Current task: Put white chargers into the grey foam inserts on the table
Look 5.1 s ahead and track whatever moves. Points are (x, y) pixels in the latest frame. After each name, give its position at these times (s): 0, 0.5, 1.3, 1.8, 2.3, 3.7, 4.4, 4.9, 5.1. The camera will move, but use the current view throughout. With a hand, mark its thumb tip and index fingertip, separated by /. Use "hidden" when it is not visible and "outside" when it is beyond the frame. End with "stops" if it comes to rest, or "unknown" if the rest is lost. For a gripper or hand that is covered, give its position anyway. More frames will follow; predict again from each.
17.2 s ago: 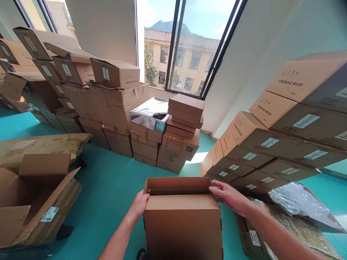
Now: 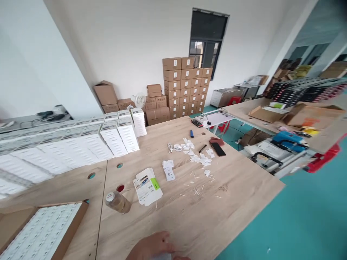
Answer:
stack of grey inserts: (162, 256) (208, 249) (201, 202) (195, 212) (226, 188) (230, 181) (237, 179) (226, 181) (233, 180)
grey insert tray: hidden hidden hidden hidden hidden hidden hidden (249, 173) (252, 183)
left hand: (174, 251)/(171, 236) (199, 217)/(192, 217) (212, 203)/(198, 196) (198, 203)/(189, 203) (228, 181)/(219, 182) (231, 175)/(222, 176) (240, 173)/(227, 172) (227, 175)/(220, 176) (235, 171)/(223, 172)

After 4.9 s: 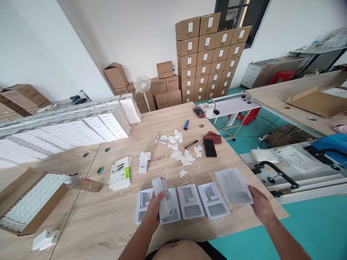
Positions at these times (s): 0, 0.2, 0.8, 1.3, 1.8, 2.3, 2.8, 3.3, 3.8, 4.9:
stack of grey inserts: (162, 197) (169, 198) (182, 199) (140, 204) (119, 223) (100, 226) (118, 225) (114, 219) (131, 230) (199, 231)
grey insert tray: (234, 186) (233, 197) stops
grey insert tray: hidden hidden hidden (216, 205) (164, 252) (142, 243) (140, 240) stops
grey insert tray: hidden hidden hidden hidden hidden hidden hidden (177, 253) (164, 227) (164, 227)
left hand: (165, 190)/(165, 187) (173, 190)/(169, 184) (187, 194)/(181, 187) (144, 197)/(144, 193) (119, 215)/(122, 211) (103, 217)/(104, 208) (119, 217)/(127, 203) (115, 211)/(122, 206) (129, 222)/(134, 205) (205, 220)/(194, 205)
right hand: (249, 186)/(244, 186) (247, 191)/(246, 191) (191, 204)/(191, 210) (227, 199)/(223, 197) (168, 234)/(167, 233) (134, 243)/(142, 235) (119, 234)/(122, 234) (176, 250)/(180, 254) (137, 239)/(140, 234) (203, 235)/(202, 240)

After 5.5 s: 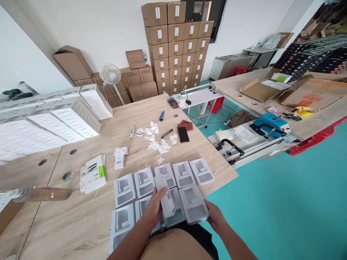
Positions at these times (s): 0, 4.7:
left hand: (166, 187)/(166, 182) outside

